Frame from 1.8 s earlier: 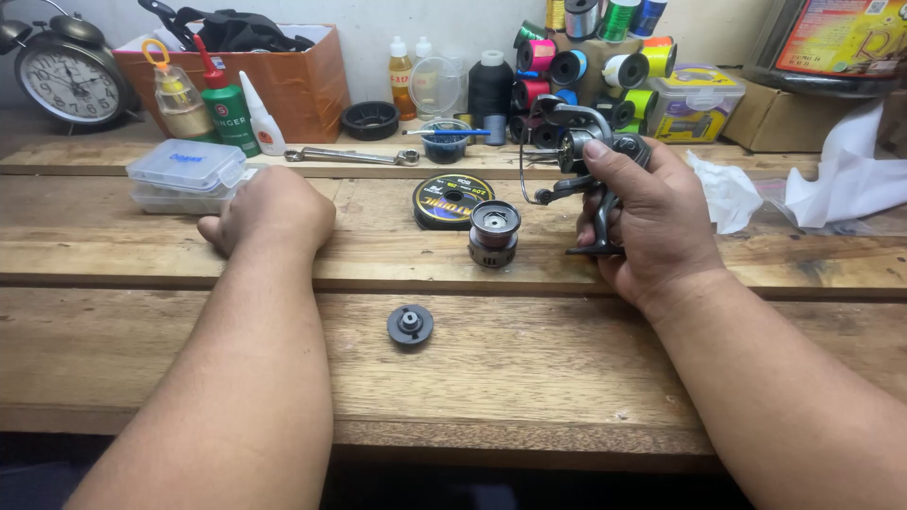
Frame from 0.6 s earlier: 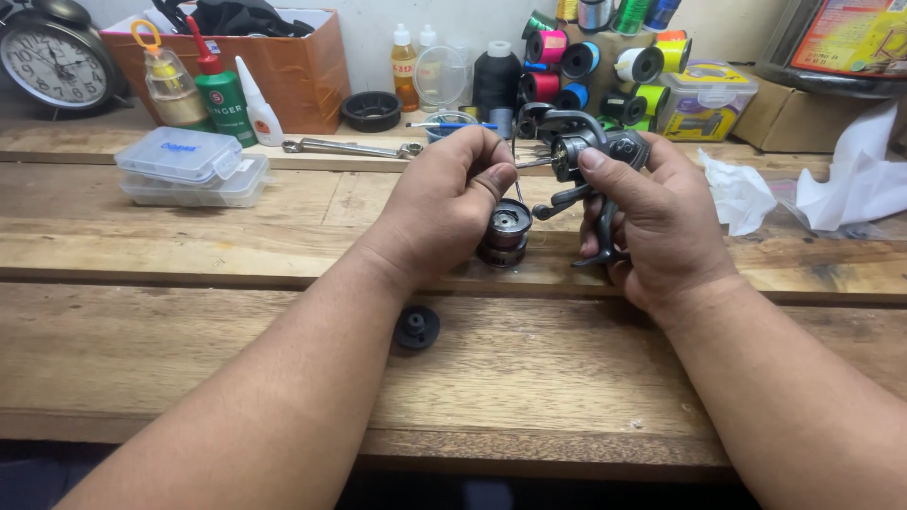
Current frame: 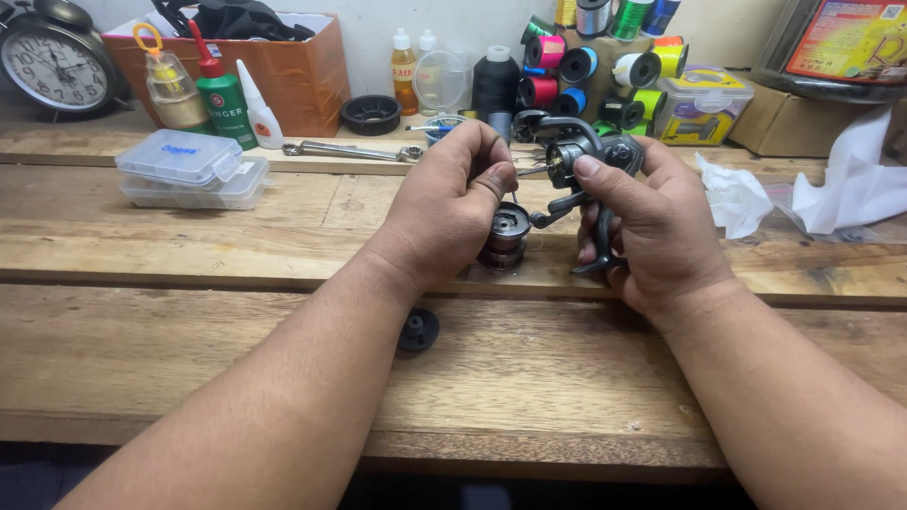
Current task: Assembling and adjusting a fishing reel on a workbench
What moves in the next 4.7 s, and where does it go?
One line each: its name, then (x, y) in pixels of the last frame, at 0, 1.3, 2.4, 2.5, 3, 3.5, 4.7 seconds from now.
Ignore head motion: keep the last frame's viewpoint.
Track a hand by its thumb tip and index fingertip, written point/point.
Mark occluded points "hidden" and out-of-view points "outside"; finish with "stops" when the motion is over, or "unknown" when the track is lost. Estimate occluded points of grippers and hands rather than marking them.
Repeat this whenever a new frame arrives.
left hand: (512, 164)/(516, 174) (523, 156)/(527, 157) (539, 176)/(531, 182) (536, 179)/(531, 179) (503, 166)/(511, 160) (533, 179)/(526, 183) (507, 183)/(512, 188)
right hand: (578, 155)/(592, 147) (587, 150)/(599, 141) (568, 170)/(594, 147) (568, 170)/(592, 146) (584, 158)/(600, 152) (566, 173)/(590, 144) (567, 173)/(595, 143)

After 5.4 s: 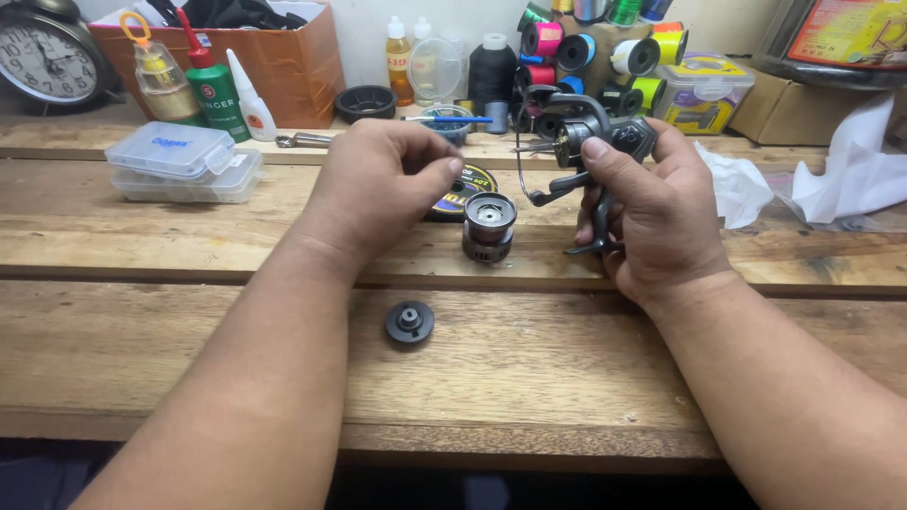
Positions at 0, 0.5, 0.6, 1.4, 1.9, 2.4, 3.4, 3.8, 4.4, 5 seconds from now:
dark spinning reel body: (591, 144) (599, 142) (598, 142) (597, 143) (599, 143) (597, 143) (593, 143) (580, 150) (574, 153) (575, 156)
silver reel spool with pink line: (489, 228) (489, 228) (489, 228) (489, 228) (489, 228) (488, 214) (468, 182) (474, 171) (495, 163) (495, 163)
left hand: (456, 163)/(457, 171) (453, 242)/(456, 237) (452, 244)/(456, 229) (456, 238)/(452, 224) (433, 230)/(457, 217) (478, 226)/(487, 206) (453, 140)/(462, 171) (444, 140)/(468, 171) (462, 140)/(476, 166) (462, 124)/(468, 196)
right hand: (589, 141)/(607, 137) (596, 137)/(615, 138) (595, 138)/(616, 138) (592, 138)/(613, 137) (593, 139)/(611, 138) (594, 140)/(612, 139) (593, 139)/(606, 141) (573, 149)/(597, 134) (555, 159)/(599, 126) (541, 176)/(602, 121)

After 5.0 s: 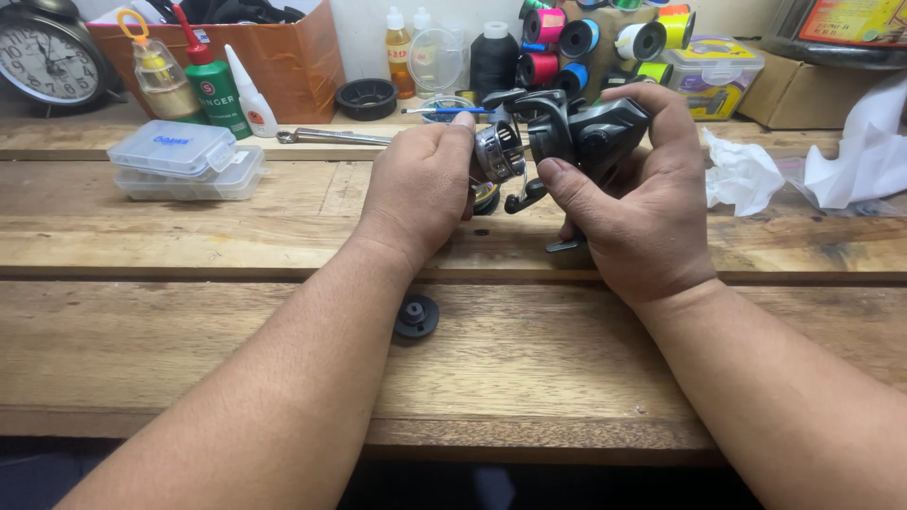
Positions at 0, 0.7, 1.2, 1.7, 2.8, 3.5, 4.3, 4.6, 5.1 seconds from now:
dark spinning reel body: (580, 143) (578, 151) (580, 150) (581, 146) (600, 139) (599, 136) (605, 134) (600, 136) (587, 137)
silver reel spool with pink line: (497, 153) (496, 165) (495, 160) (490, 153) (486, 171) (476, 157) (483, 155) stops
left hand: (464, 114)/(470, 187) (463, 115)/(456, 183) (459, 109)/(450, 182) (459, 107)/(452, 162) (478, 143)/(464, 160) (467, 144)/(449, 142) (506, 252)/(512, 256) (496, 171)/(493, 176) (496, 150)/(504, 170)
right hand: (545, 165)/(607, 106) (543, 177)/(597, 110) (551, 169)/(602, 109) (551, 167)/(606, 108) (576, 144)/(628, 109) (578, 138)/(627, 110) (583, 137)/(631, 112) (579, 141)/(625, 113) (564, 146)/(616, 112)

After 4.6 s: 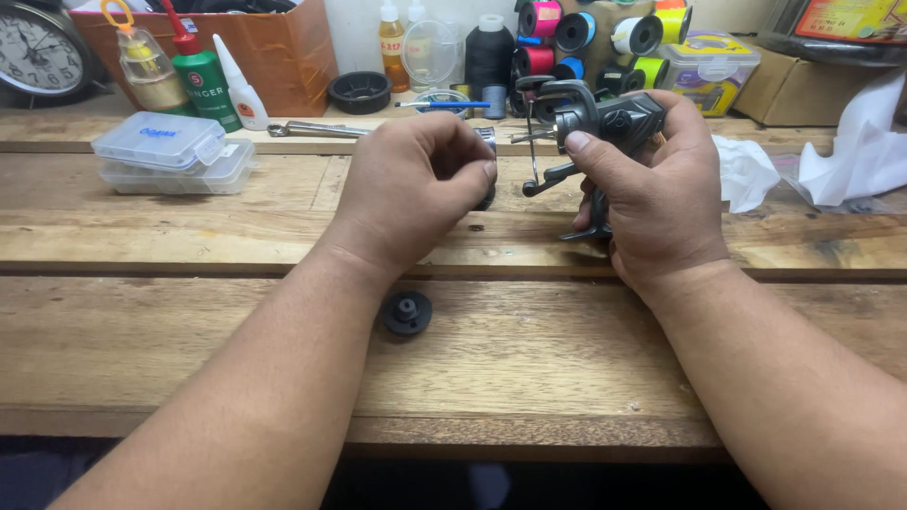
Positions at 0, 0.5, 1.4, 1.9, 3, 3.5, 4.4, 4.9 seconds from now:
dark spinning reel body: (595, 130) (582, 131) (586, 126) (572, 137) (587, 134) (582, 136) (581, 127) (586, 125)
left hand: (490, 166)/(487, 170) (490, 144)/(497, 164) (513, 142)/(498, 139) (532, 147)/(521, 156) (444, 224)/(414, 225) (442, 145)/(436, 162) (503, 135)/(498, 142) (505, 125)/(496, 142)
right hand: (574, 136)/(621, 107) (559, 141)/(611, 106) (567, 139)/(616, 100) (555, 149)/(597, 107) (570, 137)/(611, 104) (564, 143)/(605, 105) (570, 136)/(598, 103) (581, 130)/(599, 106)

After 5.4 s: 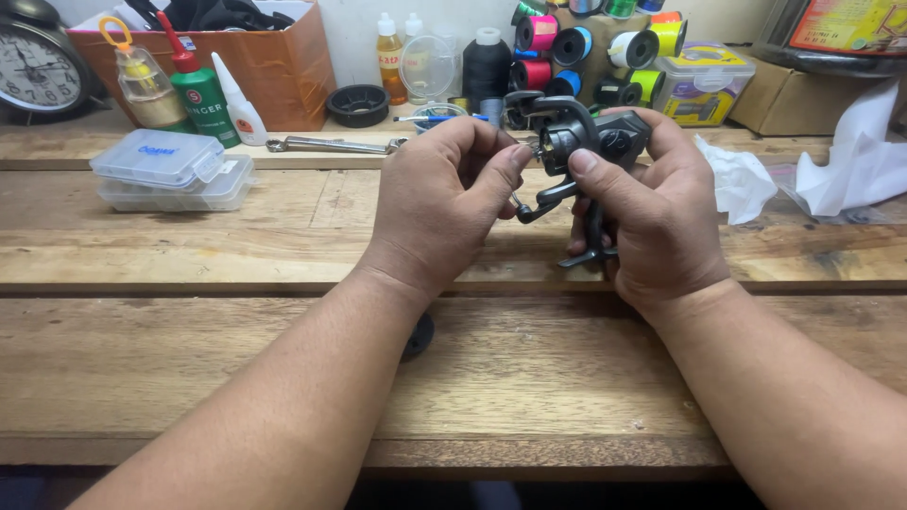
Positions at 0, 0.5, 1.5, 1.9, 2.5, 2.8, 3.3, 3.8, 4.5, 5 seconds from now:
dark spinning reel body: (582, 147) (579, 145) (595, 142) (603, 139) (608, 136) (602, 138) (593, 145) stops
silver reel spool with pink line: hidden hidden (472, 167) (475, 167) (458, 112) (502, 140) (513, 148) (516, 153) (517, 156) (535, 146)
left hand: (528, 150)/(516, 167) (536, 146)/(515, 170) (460, 161)/(447, 121) (458, 186)/(455, 153) (449, 128)/(450, 112) (491, 150)/(492, 141) (495, 136)/(499, 165) (487, 107)/(471, 193) (478, 94)/(486, 203) (534, 178)/(505, 130)
right hand: (578, 156)/(601, 122) (571, 156)/(598, 121) (590, 141)/(610, 126) (603, 137)/(617, 127) (605, 134)/(621, 126) (593, 138)/(626, 118) (574, 153)/(623, 113) (567, 161)/(613, 114) (569, 163)/(610, 115) (574, 151)/(605, 119)

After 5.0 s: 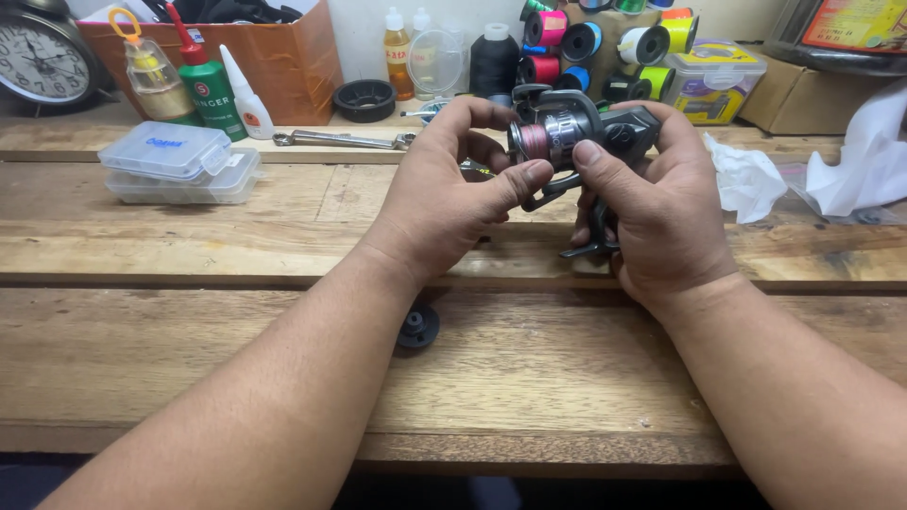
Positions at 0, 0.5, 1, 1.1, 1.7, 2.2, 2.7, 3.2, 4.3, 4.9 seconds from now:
dark spinning reel body: (598, 142) (617, 135) (628, 129) (637, 124) (670, 122) (670, 121) (653, 119) (635, 124) (626, 136) (612, 137)
silver reel spool with pink line: (544, 140) (569, 126) (590, 105) (604, 98) (658, 77) (659, 78) (636, 88) (610, 101) (589, 120) (570, 129)
black round drag knob: (418, 327) (418, 327) (418, 327) (418, 327) (418, 327) (418, 327) (418, 327) (418, 327) hidden (542, 130)
left hand: (543, 172)/(514, 124) (538, 179)/(536, 112) (561, 193)/(542, 138) (553, 172)/(556, 174) (447, 141)/(439, 166) (392, 150)/(391, 163) (411, 167)/(402, 156) (447, 189)/(433, 196) (456, 177)/(432, 183) (542, 116)/(515, 137)
right hand: (584, 144)/(615, 113) (611, 125)/(627, 122) (647, 103)/(634, 126) (660, 100)/(640, 123) (706, 84)/(677, 113) (711, 85)/(670, 111) (693, 87)/(671, 112) (670, 97)/(662, 123) (640, 109)/(639, 122) (612, 119)/(628, 126)

